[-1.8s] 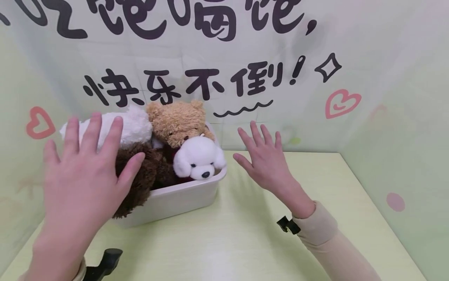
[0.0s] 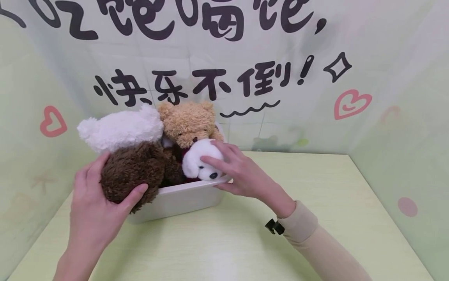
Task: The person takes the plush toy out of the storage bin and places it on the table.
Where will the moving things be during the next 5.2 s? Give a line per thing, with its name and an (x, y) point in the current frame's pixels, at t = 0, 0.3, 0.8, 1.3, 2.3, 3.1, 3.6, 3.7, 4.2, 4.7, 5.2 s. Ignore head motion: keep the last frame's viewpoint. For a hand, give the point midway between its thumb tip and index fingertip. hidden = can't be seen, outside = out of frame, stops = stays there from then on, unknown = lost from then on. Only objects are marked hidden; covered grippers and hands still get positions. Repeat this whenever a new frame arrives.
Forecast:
light gray plastic storage bin: (175, 183) (181, 181) (192, 176) (196, 174) stops
small white plush dog in red shirt: (203, 161) (209, 161) (222, 161) (226, 159) (224, 159) (224, 156) (227, 152) (228, 151) (234, 147) (240, 144) (259, 141)
dark brown teddy bear: (140, 172) (147, 169) (163, 163) (168, 159) (167, 160) (168, 158) stops
left hand: (124, 170) (132, 167) (148, 157) (155, 156) (161, 168) (163, 165) stops
right hand: (202, 173) (209, 173) (221, 174) (222, 174) (214, 160) (217, 155) (222, 150) (223, 149) (231, 145) (241, 141) (269, 127)

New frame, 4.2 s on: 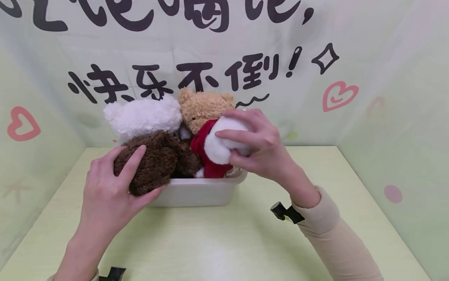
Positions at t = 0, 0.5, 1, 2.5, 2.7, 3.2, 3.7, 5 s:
small white plush dog in red shirt: (221, 147) (227, 144) (246, 139) (259, 143) (257, 145) (258, 144) (258, 144) (256, 141)
tan teddy bear: (204, 112) (204, 112) (204, 112) (204, 112) (204, 112) (204, 112) (204, 112) (204, 130)
right hand: (219, 143) (229, 138) (258, 123) (251, 138) (248, 141) (246, 140) (246, 138) (192, 130)

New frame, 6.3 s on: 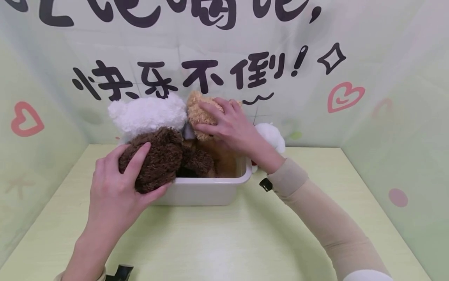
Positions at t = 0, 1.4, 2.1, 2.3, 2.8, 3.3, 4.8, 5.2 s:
tan teddy bear: (216, 136) (233, 119) (246, 107) (260, 97) (290, 95) (308, 111) (288, 181) (279, 193)
right hand: (197, 128) (227, 105) (250, 94) (270, 85) (302, 83) (322, 93) (289, 160) (276, 170)

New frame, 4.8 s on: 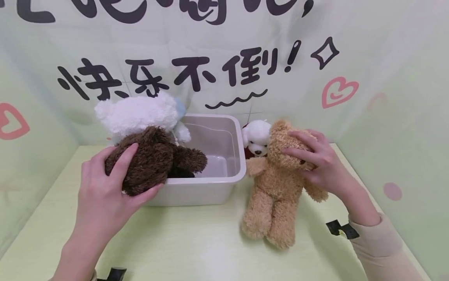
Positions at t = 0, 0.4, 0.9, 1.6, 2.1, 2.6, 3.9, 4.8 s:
tan teddy bear: (282, 181) (274, 193) (267, 205) (266, 203) (267, 204) stops
right hand: (283, 159) (270, 169) (256, 178) (250, 172) (250, 171) (250, 169) (221, 142) (170, 149)

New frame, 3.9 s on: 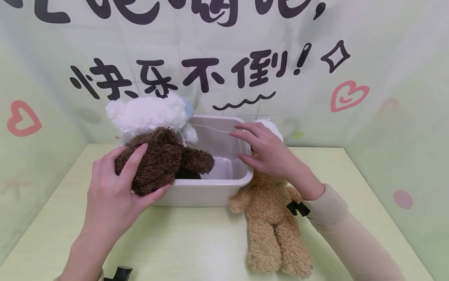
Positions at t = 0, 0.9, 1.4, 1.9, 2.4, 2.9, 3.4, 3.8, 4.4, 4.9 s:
dark brown teddy bear: (156, 160) (155, 160) (152, 162) (148, 163) (151, 164) (163, 162) (180, 160) (196, 156) (225, 133) (240, 110)
left hand: (150, 166) (148, 168) (130, 171) (125, 175) (122, 177) (126, 177) (138, 174) (140, 176) stops
right hand: (229, 144) (178, 150) (159, 166) (137, 175) (140, 175) (162, 170) (181, 168) (196, 166) (232, 130) (261, 102)

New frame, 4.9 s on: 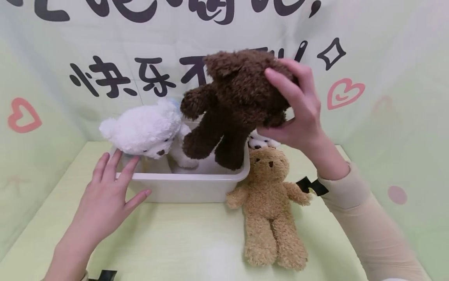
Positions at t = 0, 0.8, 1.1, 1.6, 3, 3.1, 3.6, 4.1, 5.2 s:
dark brown teddy bear: (235, 105) hidden hidden (343, 101) (335, 151) (332, 154) (319, 152) (311, 157) (310, 164)

